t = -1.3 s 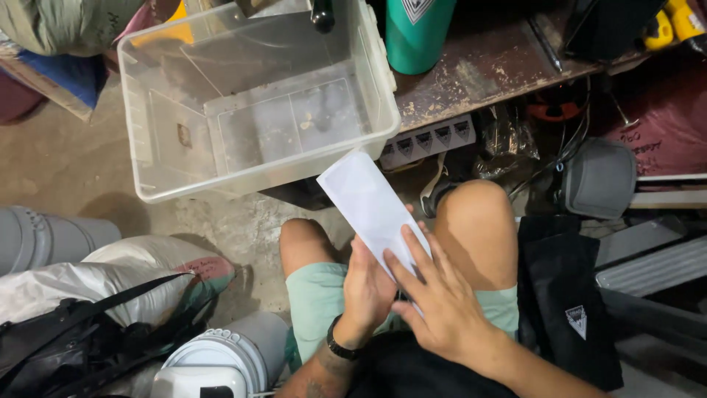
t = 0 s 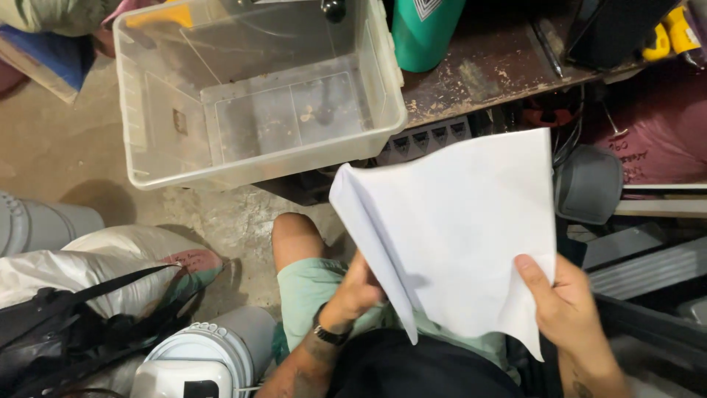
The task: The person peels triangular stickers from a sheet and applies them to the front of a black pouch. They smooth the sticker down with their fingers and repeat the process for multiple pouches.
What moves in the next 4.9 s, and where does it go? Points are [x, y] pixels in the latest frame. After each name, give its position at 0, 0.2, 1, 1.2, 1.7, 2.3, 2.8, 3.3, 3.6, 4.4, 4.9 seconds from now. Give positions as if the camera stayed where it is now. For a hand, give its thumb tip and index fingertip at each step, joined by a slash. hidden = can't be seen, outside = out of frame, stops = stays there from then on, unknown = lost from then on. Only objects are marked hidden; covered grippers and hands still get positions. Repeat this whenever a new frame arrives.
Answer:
white sticker backing sheet: [455, 238] [481, 226] [488, 289] [472, 268] [473, 226] [504, 262] [422, 228] [450, 278] [438, 233] [436, 259] [422, 254]
left hand: [364, 289]/[389, 233] [366, 283]/[359, 240] [354, 291]/[357, 283] [356, 270]/[368, 260] [363, 262]/[348, 269] [457, 296]/[433, 221] [410, 276]/[398, 285] [393, 264]/[423, 236] [421, 252]/[412, 230] [405, 249]/[407, 240] [415, 253]/[419, 249]
right hand: [528, 265]/[515, 268] [585, 255]/[579, 249] [610, 272]/[615, 254] [574, 263]/[568, 249] [578, 262]/[593, 273] [580, 282]/[618, 295] [478, 286]/[468, 258] [504, 266]/[494, 275] [498, 243]/[491, 188] [498, 264]/[476, 261] [434, 271]/[444, 229]

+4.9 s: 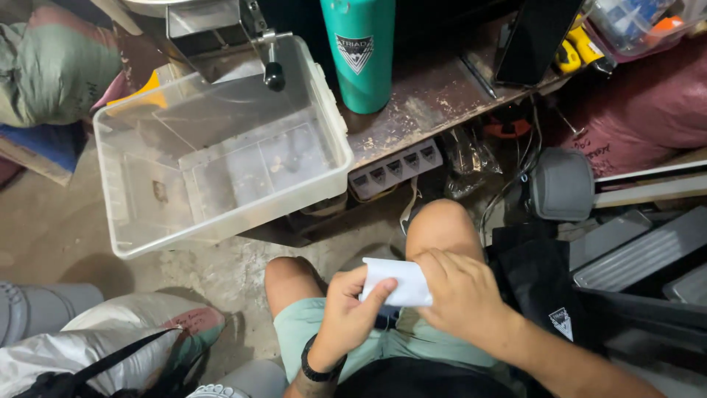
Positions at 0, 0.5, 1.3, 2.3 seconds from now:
white sticker backing sheet: [400, 283] [391, 292] [398, 264] [577, 225]
left hand: [390, 284]/[394, 279] [397, 301]/[394, 296] [393, 269]/[384, 257] [527, 276]/[518, 232]
right hand: [417, 297]/[417, 256] [399, 278]/[392, 265] [406, 251]/[424, 256] [576, 238]/[576, 238]

